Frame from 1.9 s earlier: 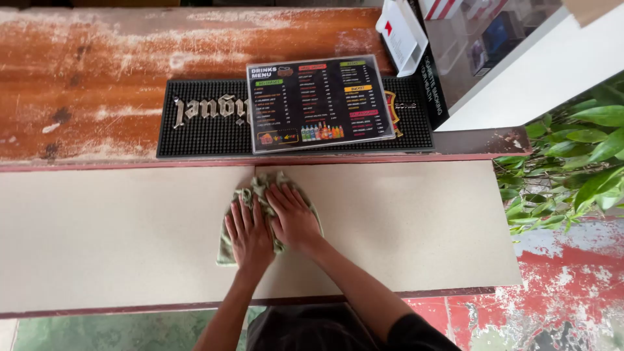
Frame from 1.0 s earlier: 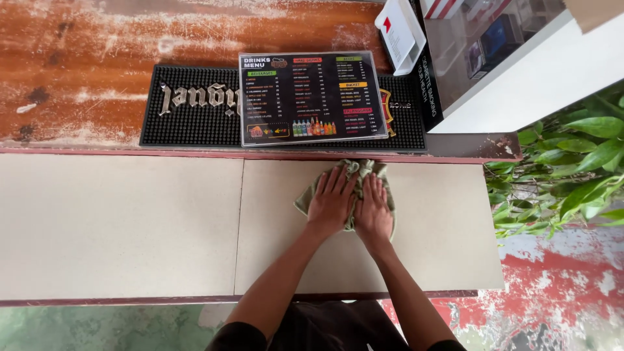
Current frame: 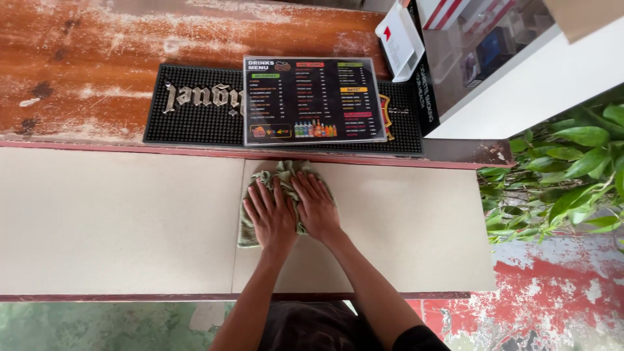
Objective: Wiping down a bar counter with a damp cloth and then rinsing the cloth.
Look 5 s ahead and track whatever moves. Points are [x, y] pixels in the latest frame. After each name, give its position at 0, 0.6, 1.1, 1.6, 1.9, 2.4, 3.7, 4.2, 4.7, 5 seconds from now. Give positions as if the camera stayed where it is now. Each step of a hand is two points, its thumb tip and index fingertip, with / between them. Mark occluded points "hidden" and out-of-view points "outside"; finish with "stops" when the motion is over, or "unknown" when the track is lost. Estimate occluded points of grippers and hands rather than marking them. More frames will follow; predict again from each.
green cleaning cloth: [285, 203] [363, 195] [317, 198] [262, 200] [289, 201] [360, 214] [296, 234] [288, 222] [281, 193] [283, 204]
left hand: [287, 200]/[273, 179] [368, 195]/[363, 170] [316, 200]/[315, 173] [261, 214]/[249, 183] [286, 202]/[271, 181] [364, 211]/[354, 188] [294, 243]/[292, 213] [285, 232]/[284, 201] [279, 201]/[274, 173] [281, 206]/[276, 181]
right hand: [301, 203]/[295, 177] [378, 201]/[381, 178] [327, 197]/[339, 174] [269, 202]/[271, 172] [300, 202]/[292, 177] [375, 220]/[376, 194] [302, 242]/[310, 210] [297, 230]/[303, 197] [288, 197]/[294, 167] [292, 211]/[297, 182]

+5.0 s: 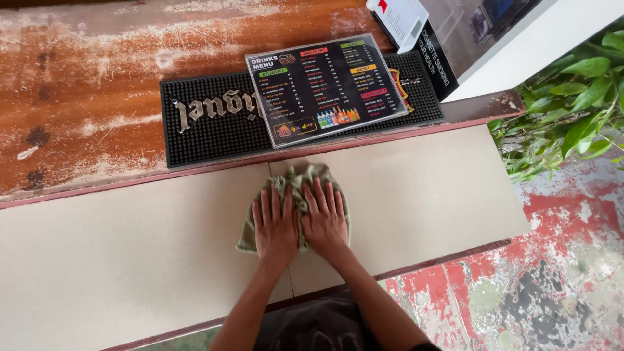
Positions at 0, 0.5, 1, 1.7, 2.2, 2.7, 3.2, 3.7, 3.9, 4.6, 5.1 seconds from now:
green cleaning cloth: [296, 210] [297, 200] [294, 209] [345, 247] [329, 248] [329, 181] [319, 216] [299, 224] [293, 203] [315, 260] [294, 202]
left hand: [295, 213]/[287, 188] [297, 209]/[287, 178] [294, 213]/[282, 188] [345, 253]/[342, 227] [329, 249]/[319, 223] [329, 177]/[319, 155] [317, 218]/[307, 193] [297, 231]/[287, 201] [292, 209]/[278, 184] [314, 261]/[300, 235] [293, 199]/[277, 177]
right hand: [306, 217]/[307, 186] [307, 200]/[306, 170] [302, 210]/[302, 180] [354, 250]/[361, 220] [340, 251]/[338, 220] [338, 176]/[339, 149] [326, 221]/[329, 190] [304, 226]/[306, 194] [300, 204]/[297, 175] [326, 264]/[321, 232] [303, 194]/[295, 169]

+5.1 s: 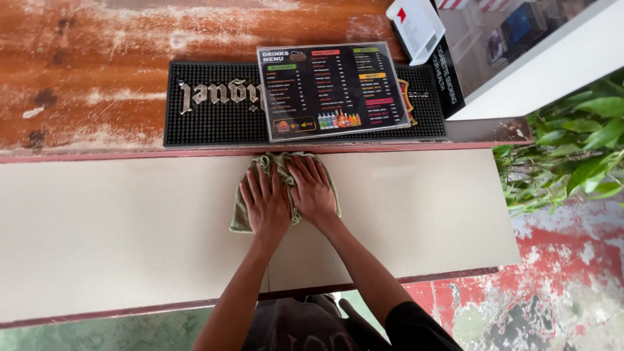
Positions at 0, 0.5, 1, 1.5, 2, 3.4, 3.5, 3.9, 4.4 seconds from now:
green cleaning cloth: [285, 192] [297, 224] [320, 206] [394, 198] [320, 198] [394, 178] [396, 193] [398, 225] [390, 171]
left hand: [284, 189]/[271, 166] [298, 230]/[285, 202] [323, 204]/[311, 183] [400, 198]/[395, 175] [314, 198]/[312, 173] [397, 179]/[391, 155] [397, 197]/[392, 172] [400, 229]/[395, 200] [393, 176]/[390, 151]
right hand: [295, 185]/[290, 160] [306, 226]/[303, 196] [336, 207]/[331, 182] [409, 203]/[413, 180] [322, 197]/[335, 166] [406, 180]/[414, 156] [407, 198]/[413, 173] [408, 228]/[412, 198] [398, 175]/[405, 150]

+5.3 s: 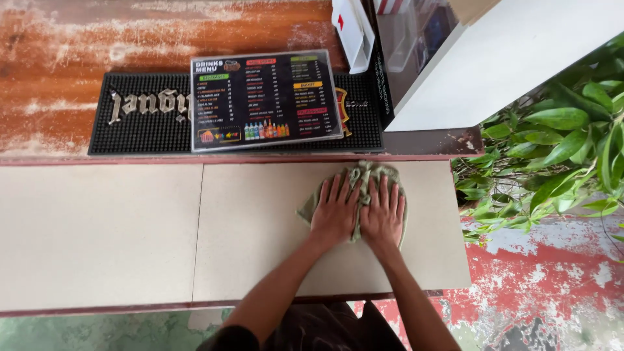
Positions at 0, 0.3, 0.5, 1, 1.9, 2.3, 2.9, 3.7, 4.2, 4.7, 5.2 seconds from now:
green cleaning cloth: [357, 202] [362, 190] [352, 231] [353, 202] [303, 262] [320, 199] [313, 263] [326, 201] [311, 255] [316, 189] [307, 259]
left hand: [357, 208]/[355, 180] [361, 195]/[362, 171] [351, 233]/[350, 207] [355, 206]/[354, 180] [302, 269]/[301, 237] [320, 204]/[317, 176] [312, 267]/[308, 237] [323, 206]/[319, 179] [311, 259]/[307, 230] [315, 190]/[311, 165] [305, 264]/[300, 235]
right hand: [367, 206]/[374, 179] [371, 190]/[379, 165] [362, 235]/[369, 205] [362, 206]/[372, 183] [319, 266]/[329, 232] [332, 199]/[338, 172] [331, 272]/[336, 238] [338, 203]/[345, 179] [322, 257]/[329, 228] [326, 185]/[331, 163] [321, 261]/[327, 231]

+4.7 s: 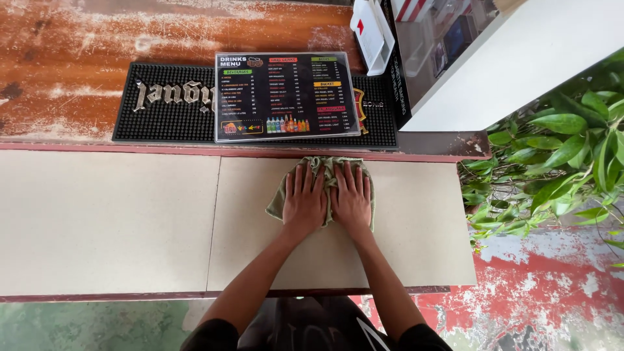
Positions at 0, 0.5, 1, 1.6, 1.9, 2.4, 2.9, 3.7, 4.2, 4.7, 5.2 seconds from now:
green cleaning cloth: [325, 192] [317, 262] [324, 210] [326, 257] [320, 262] [312, 222] [299, 254] [347, 284] [381, 222] [391, 277] [367, 219]
left hand: [323, 193]/[320, 168] [315, 268]/[310, 238] [323, 216]/[321, 190] [320, 258]/[320, 230] [319, 267]/[316, 235] [307, 225]/[305, 199] [297, 249]/[287, 221] [348, 279]/[344, 252] [382, 219]/[377, 197] [393, 274]/[382, 246] [369, 218]/[363, 195]
right hand: [334, 188]/[338, 166] [330, 264]/[336, 234] [333, 212]/[338, 186] [347, 263]/[351, 231] [332, 264]/[338, 234] [325, 225]/[328, 198] [307, 261]/[304, 235] [360, 293]/[357, 267] [392, 223]/[391, 200] [403, 284]/[400, 256] [377, 220]/[380, 196]

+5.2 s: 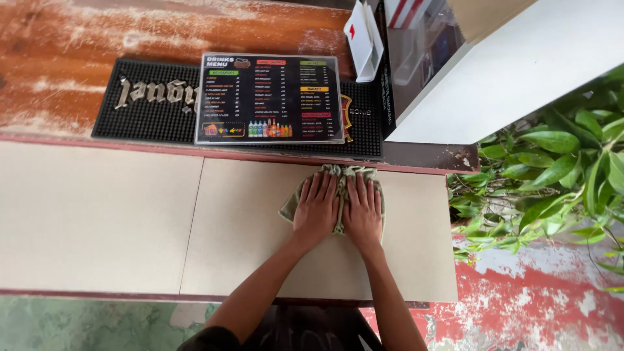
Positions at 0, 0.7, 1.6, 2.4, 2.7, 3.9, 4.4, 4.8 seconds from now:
green cleaning cloth: [336, 200] [338, 228] [396, 243] [392, 249] [392, 220] [348, 212] [390, 189] [286, 201]
left hand: [337, 198]/[331, 175] [337, 231]/[335, 205] [401, 248]/[404, 218] [395, 250]/[392, 223] [395, 220]/[397, 196] [347, 213]/[330, 188] [393, 193]/[397, 179] [288, 210]/[285, 188]
right hand: [347, 201]/[351, 177] [347, 228]/[345, 200] [409, 245]/[412, 221] [402, 250]/[408, 224] [404, 217]/[414, 193] [361, 207]/[361, 185] [420, 175]/[435, 165] [295, 184]/[320, 170]

